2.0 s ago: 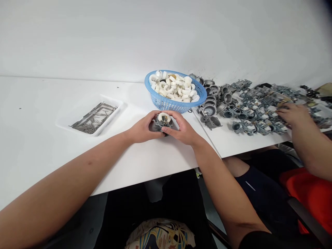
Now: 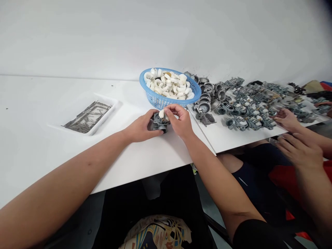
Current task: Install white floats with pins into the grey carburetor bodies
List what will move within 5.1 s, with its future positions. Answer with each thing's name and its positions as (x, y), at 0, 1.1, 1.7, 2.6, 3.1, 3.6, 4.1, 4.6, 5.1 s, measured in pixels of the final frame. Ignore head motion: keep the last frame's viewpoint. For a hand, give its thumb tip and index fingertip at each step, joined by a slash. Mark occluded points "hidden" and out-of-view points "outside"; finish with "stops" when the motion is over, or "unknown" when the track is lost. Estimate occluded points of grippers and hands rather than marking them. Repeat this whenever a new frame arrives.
left hand: (163, 131)/(161, 115) (162, 124)/(164, 113) (163, 124)/(160, 111) (162, 123)/(160, 110) (163, 123)/(158, 111) (162, 124)/(159, 114) (162, 125)/(162, 121) (162, 131)/(163, 119) (162, 130)/(161, 112)
right hand: (165, 109)/(164, 111) (168, 115)/(167, 108) stops

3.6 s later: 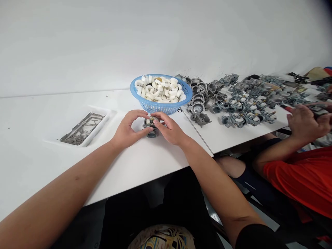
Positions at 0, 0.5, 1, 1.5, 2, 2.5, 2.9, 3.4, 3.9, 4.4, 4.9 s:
grey carburetor body: (151, 128) (150, 129) (149, 128) (149, 127) (151, 125) (150, 126) (150, 127) (151, 127) (147, 127) (143, 127) (139, 127)
left hand: (153, 129)/(149, 119) (153, 130)/(152, 126) (153, 136)/(153, 124) (154, 135)/(152, 117) (152, 133)/(150, 121) (152, 134)/(151, 122) (152, 134)/(151, 122) (152, 134)/(152, 123) (150, 126)/(150, 123) (147, 127)/(151, 119) (145, 127)/(148, 114)
right hand: (154, 120)/(150, 115) (153, 120)/(150, 117) (155, 119)/(152, 117) (156, 119)/(153, 113) (159, 116)/(152, 116) (160, 120)/(155, 119) (159, 121)/(156, 121) (165, 117)/(163, 104) (89, 124)/(85, 121) (94, 123)/(93, 123) (96, 87)/(88, 74)

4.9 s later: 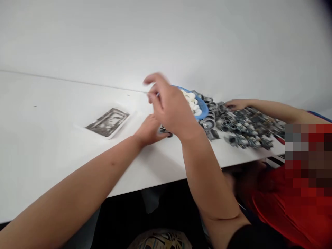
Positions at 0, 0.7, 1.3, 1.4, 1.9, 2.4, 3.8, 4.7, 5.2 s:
grey carburetor body: (164, 131) (171, 132) (173, 132) (173, 132) (174, 133) (174, 132) (177, 136) (174, 135) (174, 135)
thin metal pin: (146, 93) (184, 131) (182, 133) (182, 133) (180, 134) (179, 134) (184, 133) (181, 136) (181, 137)
left hand: (169, 132)/(174, 121) (168, 135)/(172, 129) (176, 139)/(178, 123) (177, 138)/(178, 124) (179, 135)/(177, 125) (180, 138)/(178, 128) (181, 139)/(180, 128) (179, 140)/(176, 127) (178, 139)/(176, 127)
right hand: (157, 92)/(151, 80) (189, 133)/(185, 131) (183, 134)/(184, 133) (183, 134)/(184, 134) (184, 134)/(182, 134) (183, 136)/(180, 135) (188, 133)/(184, 134) (183, 137)/(182, 136) (183, 137)/(182, 137)

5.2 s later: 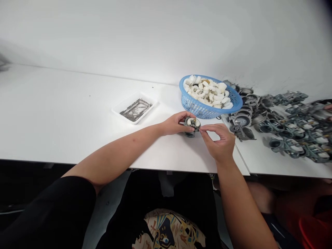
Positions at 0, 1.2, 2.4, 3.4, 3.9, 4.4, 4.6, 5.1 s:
right hand: (202, 129)/(201, 129) (204, 130)/(202, 132) (204, 130)/(208, 123) (203, 130)/(206, 128) (203, 130)/(207, 125) (202, 132)/(207, 126) (203, 131)/(205, 129) (202, 130)/(203, 129)

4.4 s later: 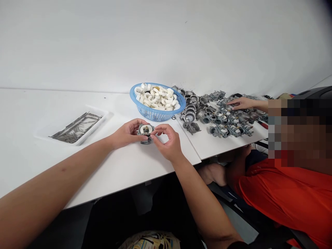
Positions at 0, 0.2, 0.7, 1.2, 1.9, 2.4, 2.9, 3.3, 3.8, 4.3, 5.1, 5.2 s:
grey carburetor body: (146, 134) (146, 133) (146, 134) (146, 134) (152, 138) (155, 136) stops
white plastic float: (146, 129) (146, 128) (146, 129) (146, 129) (155, 137) (157, 132) stops
left hand: (148, 138)/(148, 126) (148, 138)/(149, 125) (149, 138)/(148, 125) (147, 138)/(148, 126) (150, 140)/(151, 129) (149, 140)/(151, 129) (157, 138)/(148, 130) (156, 136)/(147, 133) (156, 137)/(147, 135) stops
right hand: (153, 136)/(155, 130) (154, 134)/(154, 133) (152, 134)/(153, 133) (143, 146)/(151, 124) (145, 147)/(154, 126) (147, 143)/(156, 130) stops

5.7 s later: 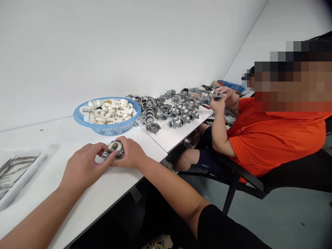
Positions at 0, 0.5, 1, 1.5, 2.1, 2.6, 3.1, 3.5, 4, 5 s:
grey carburetor body: (114, 150) (115, 150) (115, 150) (115, 150) (115, 150) (116, 149) (153, 136) (173, 134) (172, 130) (170, 128)
white plastic float: (116, 146) (117, 146) (117, 146) (117, 146) (117, 145) (118, 145) (154, 134) (175, 132) (174, 129) (173, 127)
left hand: (116, 152)/(108, 153) (116, 151)/(108, 156) (116, 153)/(110, 155) (117, 152)/(109, 152) (117, 152)/(109, 152) (116, 152)/(108, 150) (109, 146)/(95, 141) (112, 148)/(102, 145) (111, 149)/(104, 146) (108, 151)/(108, 147)
right hand: (109, 163)/(115, 143) (110, 162)/(115, 143) (110, 163)/(115, 143) (109, 162)/(116, 142) (110, 163)/(115, 142) (109, 161)/(118, 138) (146, 143)/(156, 129) (167, 136)/(176, 130) (166, 133)/(175, 126) (170, 137)/(183, 127)

